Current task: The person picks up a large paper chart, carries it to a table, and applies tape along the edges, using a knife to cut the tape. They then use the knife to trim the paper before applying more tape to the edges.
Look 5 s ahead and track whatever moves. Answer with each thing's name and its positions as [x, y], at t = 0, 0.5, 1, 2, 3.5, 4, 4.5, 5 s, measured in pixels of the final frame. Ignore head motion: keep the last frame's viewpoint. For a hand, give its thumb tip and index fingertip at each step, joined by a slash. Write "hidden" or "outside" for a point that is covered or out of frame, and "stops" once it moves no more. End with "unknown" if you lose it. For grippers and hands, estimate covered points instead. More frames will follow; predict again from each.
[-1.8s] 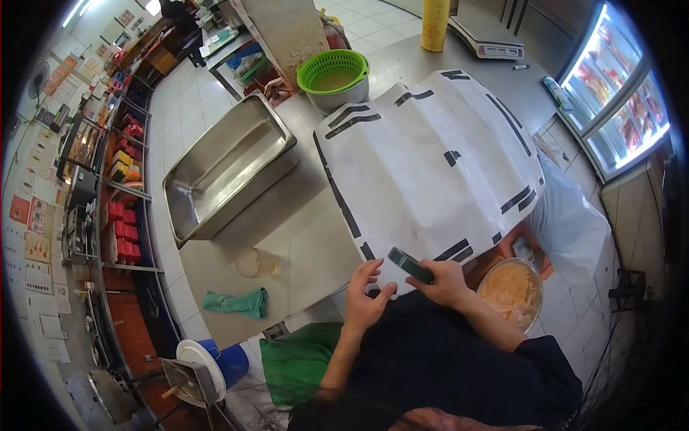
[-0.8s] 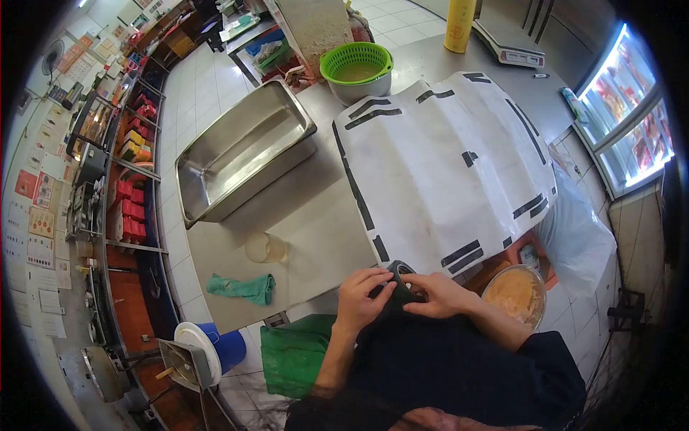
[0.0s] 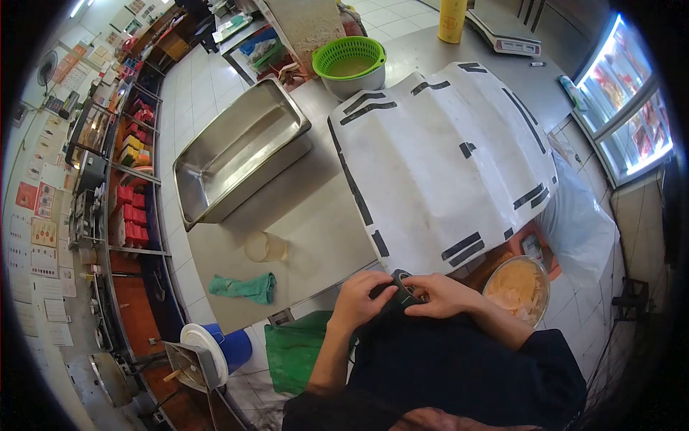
dark green tape roll: [406, 289] [402, 289] [405, 292] [430, 271] [356, 233] [360, 256] [356, 205] [365, 192]
left hand: [391, 286]/[390, 279] [380, 280]/[379, 275] [320, 257]/[321, 256] [363, 241]/[360, 234] [347, 250]/[349, 245] [348, 244]/[349, 238] [333, 157]/[334, 156] [336, 141]/[337, 141]
right hand: [411, 312]/[402, 287] [409, 311]/[401, 285] [430, 312]/[424, 303] [429, 286]/[423, 263] [425, 279]/[434, 275] [431, 277]/[451, 267] [353, 225]/[360, 203] [365, 210]/[371, 202]

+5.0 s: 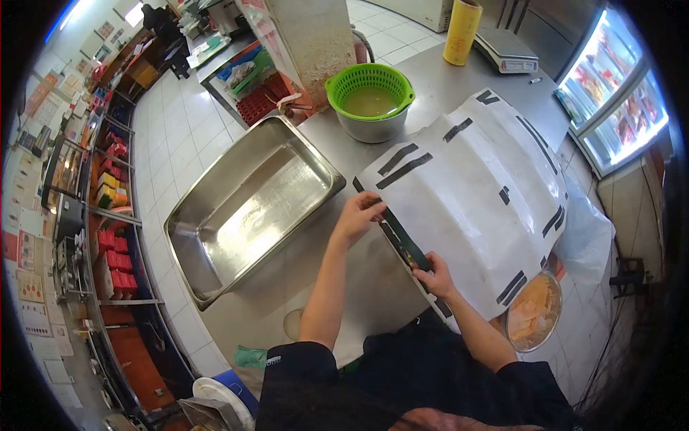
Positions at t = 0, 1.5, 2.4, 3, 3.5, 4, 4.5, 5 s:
dark green tape roll: [418, 256] [420, 258] [411, 264] [406, 261] [404, 260] [405, 262] [424, 267] [427, 266]
left hand: [385, 205]/[383, 203] [364, 208]/[363, 207] [358, 206]/[352, 204] [358, 205]/[352, 200] [356, 204]/[345, 193] [375, 222]/[369, 208] [372, 225]/[350, 215] [384, 236]/[389, 236]
right hand: [414, 271]/[418, 261] [425, 264]/[422, 254] [402, 272]/[404, 261] [396, 269]/[400, 257] [395, 270]/[400, 257] [399, 266]/[402, 255] [417, 267]/[416, 262] [428, 263]/[424, 261]

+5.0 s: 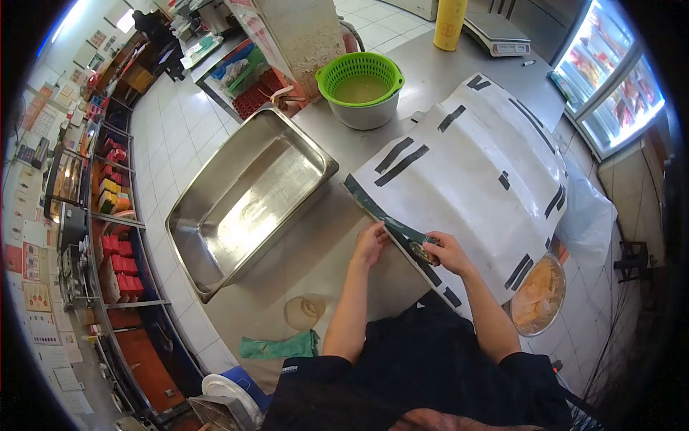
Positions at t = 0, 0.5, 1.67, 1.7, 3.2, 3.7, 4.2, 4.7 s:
dark green tape roll: [424, 248] [416, 251] [414, 256] [414, 257] [410, 255] [437, 287] [452, 295] [437, 268]
left hand: [380, 220]/[386, 220] [375, 217]/[382, 225] [356, 204]/[361, 210] [356, 204]/[360, 210] [390, 230]/[369, 192] unknown
right hand: [425, 245]/[421, 243] [411, 255]/[413, 249] [414, 262]/[406, 247] [414, 262]/[406, 248] [411, 263]/[406, 254] [432, 285]/[426, 275] [429, 281]/[421, 275] [429, 272]/[424, 257]

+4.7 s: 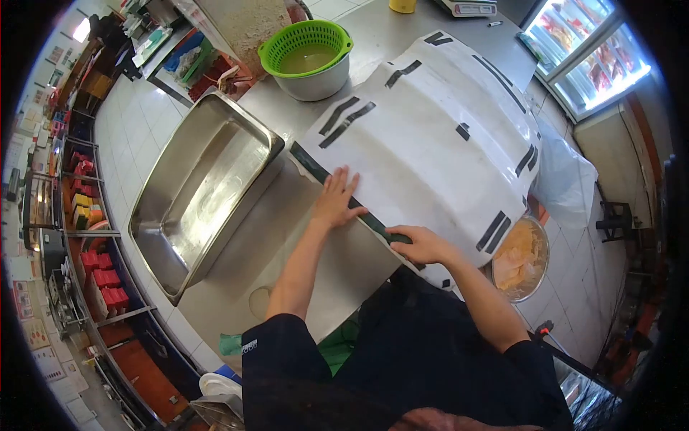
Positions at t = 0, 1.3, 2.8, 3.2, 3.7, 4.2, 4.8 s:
dark green tape roll: [402, 239] [418, 272] hidden [396, 269] [403, 285] stops
left hand: [366, 209]/[355, 173] [380, 221]/[370, 188] [372, 216]/[369, 190] [380, 232]/[382, 207] unknown
right hand: [392, 245]/[386, 229] [390, 258]/[385, 244] [389, 282]/[390, 265] [387, 272]/[387, 258] [395, 286]/[390, 271] [396, 285]/[387, 272] [397, 285]/[402, 277]

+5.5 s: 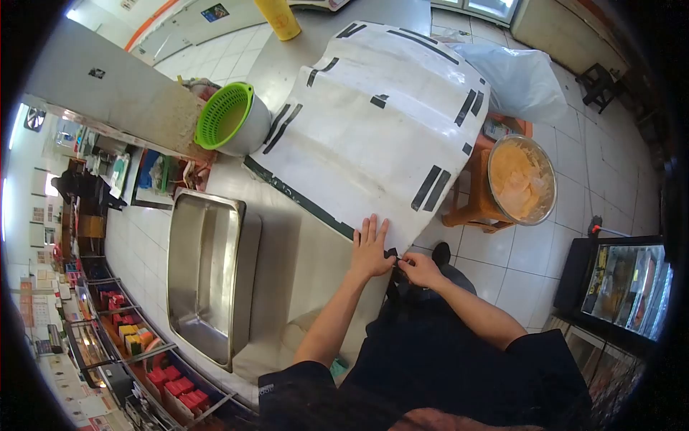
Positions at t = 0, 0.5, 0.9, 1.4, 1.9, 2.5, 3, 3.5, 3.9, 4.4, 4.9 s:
dark green tape roll: [403, 276] [402, 275] [400, 274] [405, 276] hidden hidden hidden [416, 277] [417, 276] stops
large white paper chart: [366, 129] [366, 129] [366, 129] [366, 129] [382, 113] [389, 75] [381, 122] [354, 119] [379, 123] [369, 127] [369, 127]
knife with wooden handle: hidden hidden hidden hidden hidden hidden hidden hidden hidden [489, 171] [410, 254]
left hand: [393, 259]/[384, 219] [396, 257]/[387, 221] [386, 257]/[376, 229] [400, 271]/[395, 275] [403, 239]/[410, 235] [403, 217]/[411, 214] [404, 239]/[412, 234] [394, 282]/[406, 271] [399, 283]/[399, 278] [404, 272]/[403, 269] [402, 270]/[405, 266]
right hand: [400, 263]/[402, 266] [402, 264]/[404, 263] [399, 264]/[402, 265] [404, 280]/[403, 263] [488, 113]/[471, 112] [480, 62]/[448, 45] [449, 106]/[444, 108] [435, 117]/[430, 119] [402, 124]/[398, 121] [509, 174]/[508, 177] [455, 239]/[452, 236]

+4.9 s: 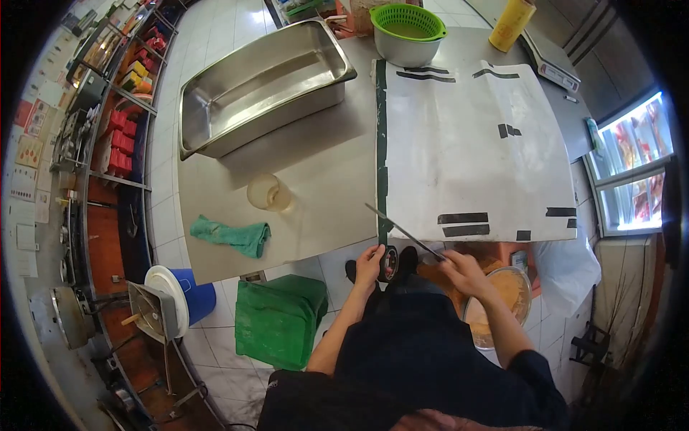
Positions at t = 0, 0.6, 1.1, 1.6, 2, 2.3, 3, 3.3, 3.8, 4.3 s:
dark green tape roll: [389, 264] [388, 265] [390, 266] [389, 266] [379, 278] [375, 275] [357, 279] [358, 284] [391, 262] [409, 261]
knife with wooden handle: [413, 239] [386, 235] [383, 233] [382, 234] [415, 253] [393, 240] [352, 195] [341, 198] stops
left hand: [382, 246]/[385, 247] [381, 245]/[385, 251] [383, 245]/[386, 251] [381, 246]/[385, 251] [373, 263]/[376, 264] [371, 267]/[371, 263] [355, 271]/[353, 263] [361, 274]/[362, 269] [400, 250]/[399, 245] [406, 241]/[410, 237]
right hand: [445, 270]/[443, 267] [412, 253]/[414, 252] [409, 247]/[408, 246] [409, 250]/[407, 246] [439, 265]/[439, 262] [424, 268]/[420, 258] [354, 242]/[356, 211] [418, 262]/[412, 250] [561, 226]/[549, 212] [526, 219]/[519, 209]

